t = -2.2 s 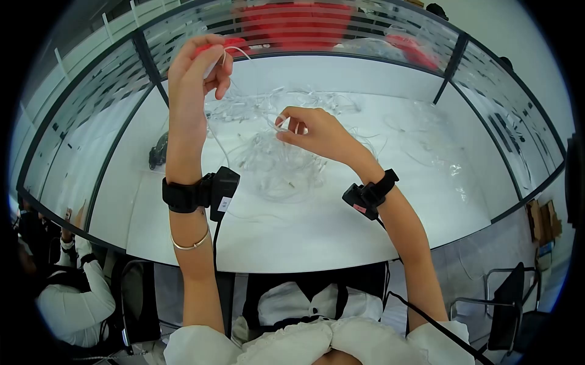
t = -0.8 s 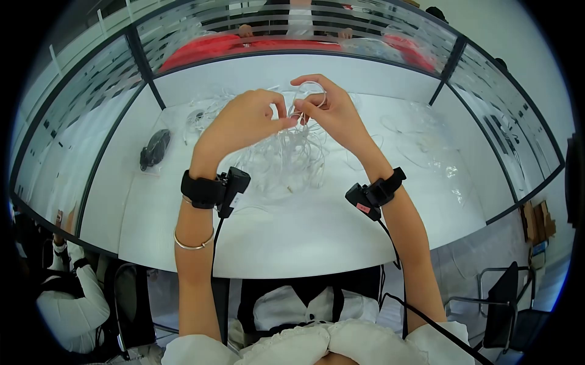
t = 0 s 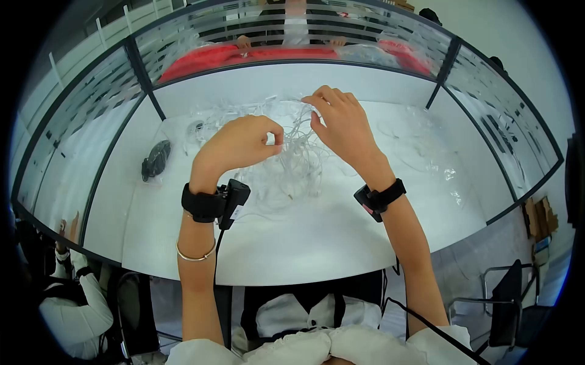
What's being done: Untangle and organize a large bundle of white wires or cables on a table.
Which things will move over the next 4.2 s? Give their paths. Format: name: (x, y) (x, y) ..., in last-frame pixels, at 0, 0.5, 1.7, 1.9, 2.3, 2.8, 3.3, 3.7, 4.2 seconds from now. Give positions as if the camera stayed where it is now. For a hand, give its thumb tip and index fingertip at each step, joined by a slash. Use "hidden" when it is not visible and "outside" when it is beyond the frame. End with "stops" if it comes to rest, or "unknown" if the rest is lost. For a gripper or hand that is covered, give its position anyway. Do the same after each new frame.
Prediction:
tangled bundle of white cables: (292, 160) (288, 162) (288, 159) (287, 164) (288, 165) (282, 174) (282, 174) (279, 179) (307, 139)
white earphone cable: (283, 139) (266, 148) (273, 102) (259, 94) (266, 80) (169, 90) (136, 93) (157, 71) (208, 61)
left hand: (277, 150)/(272, 146) (255, 159)/(250, 155) (248, 104)/(240, 105) (229, 84)/(224, 87) (253, 82)/(247, 81) (154, 49)/(152, 46) (99, 82)/(112, 64) (119, 68)/(130, 50) (112, 80)/(116, 66)
right hand: (319, 115)/(309, 101) (321, 116)/(317, 108) (323, 112)/(318, 113) (325, 110)/(318, 113) (295, 125)/(290, 95) (393, 66)/(372, 76) (362, 117)/(373, 137) (282, 155)/(276, 147) (337, 74)/(330, 72)

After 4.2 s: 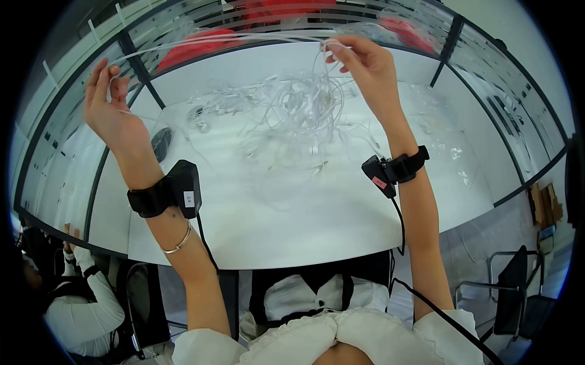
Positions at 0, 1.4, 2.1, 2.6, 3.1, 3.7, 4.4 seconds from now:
tangled bundle of white cables: (303, 111) (299, 157) (305, 125) (301, 155) (309, 153) (312, 147) (318, 142)
white earphone cable: (197, 41) (221, 85) (180, 99) (190, 101) (217, 73) (252, 87) (134, 85)
left hand: (101, 72)/(106, 59) (200, 74)/(209, 73) (161, 102)/(169, 94) (178, 95)/(185, 92) (198, 69)/(211, 66) (218, 99)/(225, 98) (102, 94)/(100, 87)
right hand: (334, 45)/(327, 44) (316, 99)/(317, 121) (362, 46)/(347, 68) (331, 129)/(330, 130) (320, 101)/(320, 115) (325, 69)/(315, 76) (361, 98)/(361, 104)

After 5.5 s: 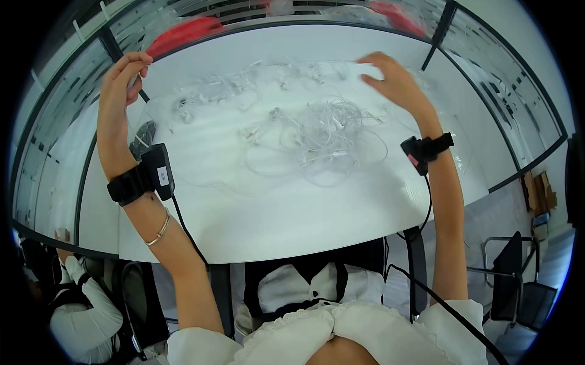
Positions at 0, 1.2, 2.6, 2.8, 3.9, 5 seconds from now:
tangled bundle of white cables: (322, 135) (316, 149) (306, 150) (305, 150) (305, 158) (334, 172)
white earphone cable: (155, 60) (134, 67) (130, 53) (136, 49) (157, 39) (184, 2)
left hand: (139, 65)/(150, 61) (117, 67)/(126, 58) (109, 53)/(116, 43) (114, 50)/(120, 40) (130, 45)/(140, 34) (97, 7)/outside
right hand: (362, 75)/(361, 64) (327, 120)/(321, 121) (305, 159)/(310, 157) (301, 164)/(308, 162) (299, 156)/(302, 151) (338, 46)/(334, 67)

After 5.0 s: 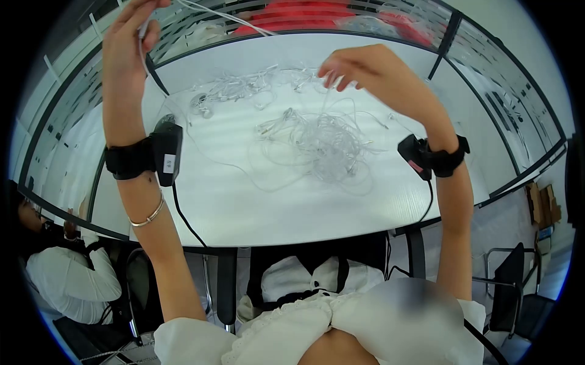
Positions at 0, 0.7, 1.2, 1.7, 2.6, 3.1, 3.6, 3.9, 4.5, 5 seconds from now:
white earphone cable: (215, 13) (287, 13) (214, 22) (198, 21) (195, 26) (280, 23) (288, 19) (370, 16) (126, 69) (131, 66)
left hand: (141, 8)/outside (210, 9)/(224, 2) unknown
right hand: (333, 56)/(332, 72) (389, 53)/(382, 59) (283, 123)/(289, 136) (310, 128)/(317, 126) (362, 46)/(362, 67) (453, 29)/(452, 41) (481, 47)/(478, 51) (454, 47)/(449, 49) (331, 98)/(330, 107) (353, 66)/(354, 70)

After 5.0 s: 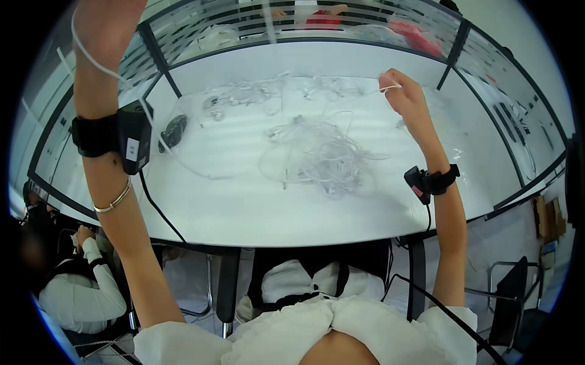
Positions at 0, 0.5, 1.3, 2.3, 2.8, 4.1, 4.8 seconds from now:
white earphone cable: (123, 82) (185, 57) (160, 52) (272, 13) (202, 119) (329, 103) (324, 105)
right hand: (383, 86)/(382, 89) (313, 164)/(307, 149) (329, 102)/(324, 92) (367, 82)/(372, 96) (403, 56)/(396, 76) (337, 94)/(338, 104) (348, 98)/(334, 100)

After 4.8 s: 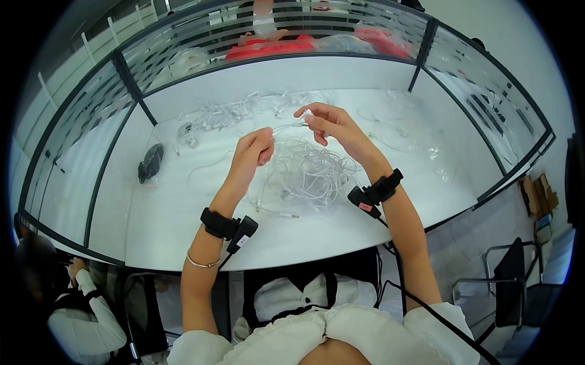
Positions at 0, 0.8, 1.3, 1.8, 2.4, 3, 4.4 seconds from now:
white earphone cable: (287, 127) (264, 144) (275, 152) (275, 144) (277, 135) (279, 141) (287, 126)
left hand: (268, 127)/(261, 152) (236, 117)/(253, 128) (263, 129)/(272, 148) (269, 132)/(269, 153) (259, 128)/(259, 150) (269, 129)/(271, 129) (275, 139)/(276, 134)
right hand: (308, 117)/(297, 121) (295, 136)/(298, 146) (273, 159)/(271, 145) (284, 141)/(280, 131) (289, 131)/(289, 122) (278, 148)/(278, 138) (298, 118)/(296, 107)

